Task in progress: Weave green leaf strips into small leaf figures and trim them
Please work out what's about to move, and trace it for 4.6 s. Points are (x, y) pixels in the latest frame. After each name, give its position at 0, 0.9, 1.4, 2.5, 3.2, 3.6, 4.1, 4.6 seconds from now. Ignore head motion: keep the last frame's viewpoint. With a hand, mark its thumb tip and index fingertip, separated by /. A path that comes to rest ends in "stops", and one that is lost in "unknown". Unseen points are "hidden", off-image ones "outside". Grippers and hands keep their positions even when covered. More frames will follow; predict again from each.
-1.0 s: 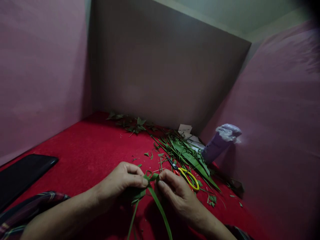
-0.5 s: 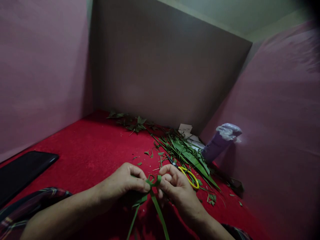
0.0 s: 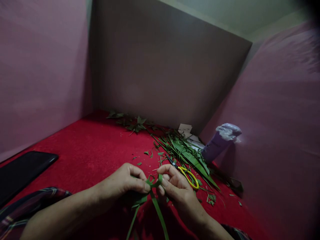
woven green leaf figure: (145, 193) (145, 196) (144, 197) (151, 184) (150, 184) (150, 181) (149, 178) (149, 178)
left hand: (152, 188)/(145, 188) (150, 193)/(146, 193) (152, 190)/(146, 191) (151, 189)/(153, 195) (151, 189)/(151, 197) (150, 187)/(152, 189) (153, 180)/(149, 184) (154, 180)/(150, 183)
right hand: (161, 176)/(159, 175) (152, 182)/(155, 187) (153, 183)/(155, 187) (158, 176)/(160, 188) (156, 180)/(152, 181) (156, 180)/(150, 185) (158, 182)/(155, 191) (160, 180)/(165, 194)

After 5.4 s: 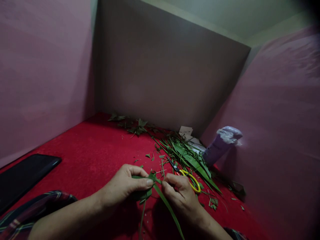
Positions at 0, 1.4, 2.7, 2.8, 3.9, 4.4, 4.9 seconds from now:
woven green leaf figure: (148, 187) (152, 192) (151, 194) stops
left hand: (157, 181)/(149, 186) (160, 193)/(152, 197) (159, 186)/(151, 194) (159, 187)/(151, 194) (160, 187)/(154, 193) (160, 190)/(158, 191) (158, 188)/(150, 189)
right hand: (163, 181)/(171, 196) (159, 190)/(161, 189) (158, 183)/(162, 189) stops

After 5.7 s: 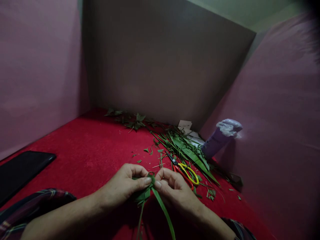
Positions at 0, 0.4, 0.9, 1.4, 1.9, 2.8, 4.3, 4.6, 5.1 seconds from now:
woven green leaf figure: (147, 191) (147, 191) (147, 191) (145, 195) (146, 194) (146, 199) (148, 192) stops

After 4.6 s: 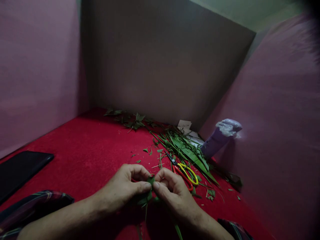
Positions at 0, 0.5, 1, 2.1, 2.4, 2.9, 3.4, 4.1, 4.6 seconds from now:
woven green leaf figure: (148, 193) (148, 191) (147, 191) (146, 191) (144, 195) (143, 200) (142, 204) (143, 207) (147, 203)
left hand: (157, 186)/(151, 184) (156, 180)/(150, 187) (156, 180)/(149, 185) (157, 175)/(150, 184) (155, 178)/(153, 181) (154, 180)/(154, 185) (155, 181)/(154, 184) (152, 184)/(151, 186) (158, 192)/(149, 188)
right hand: (153, 182)/(158, 187) (153, 181)/(158, 186) (153, 183)/(157, 188) (154, 180)/(159, 188) (153, 184)/(157, 191) (154, 188)/(159, 194) (154, 191)/(159, 196) (154, 191)/(158, 196) (156, 183)/(161, 190)

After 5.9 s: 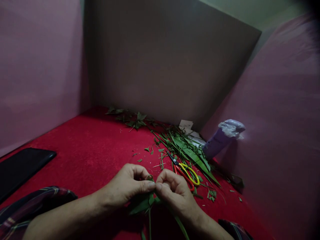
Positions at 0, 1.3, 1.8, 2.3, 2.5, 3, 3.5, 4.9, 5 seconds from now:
woven green leaf figure: (147, 199) (151, 191) (149, 190) (149, 185) (149, 185) (149, 185) (161, 187) (157, 188) (156, 190)
left hand: (160, 185)/(149, 187) (158, 182)/(149, 184) (158, 181)/(148, 185) (156, 177)/(148, 181) (156, 175)/(150, 180) (158, 176)/(150, 181) (156, 175)/(158, 181) (149, 194)/(164, 200) (148, 201)/(159, 203)
right hand: (155, 183)/(160, 190) (159, 177)/(162, 184) (158, 177)/(161, 185) (158, 175)/(160, 182) (156, 177)/(159, 183) (157, 175)/(160, 183) (159, 180)/(157, 189) (172, 199)/(166, 185) (168, 199)/(165, 179)

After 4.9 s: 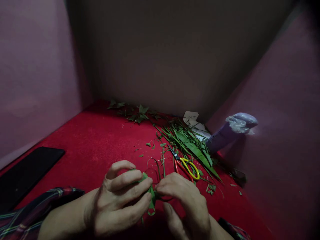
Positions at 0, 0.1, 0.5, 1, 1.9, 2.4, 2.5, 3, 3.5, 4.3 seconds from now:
left hand: (144, 199)/(157, 204) (143, 205)/(154, 205) (144, 212)/(150, 201) (142, 210)/(151, 200) (145, 206)/(148, 199) (139, 210)/(151, 201) (138, 209)/(151, 200) (141, 206)/(152, 199) (140, 195)/(150, 193) (137, 204)/(151, 200)
right hand: (165, 203)/(158, 193) (161, 204)/(159, 186) (161, 198)/(161, 204) (162, 195)/(158, 198) (160, 193)/(158, 200) (160, 202)/(154, 208) (161, 202)/(154, 206) (164, 201)/(158, 206) (166, 203)/(154, 200) (166, 205)/(157, 201)

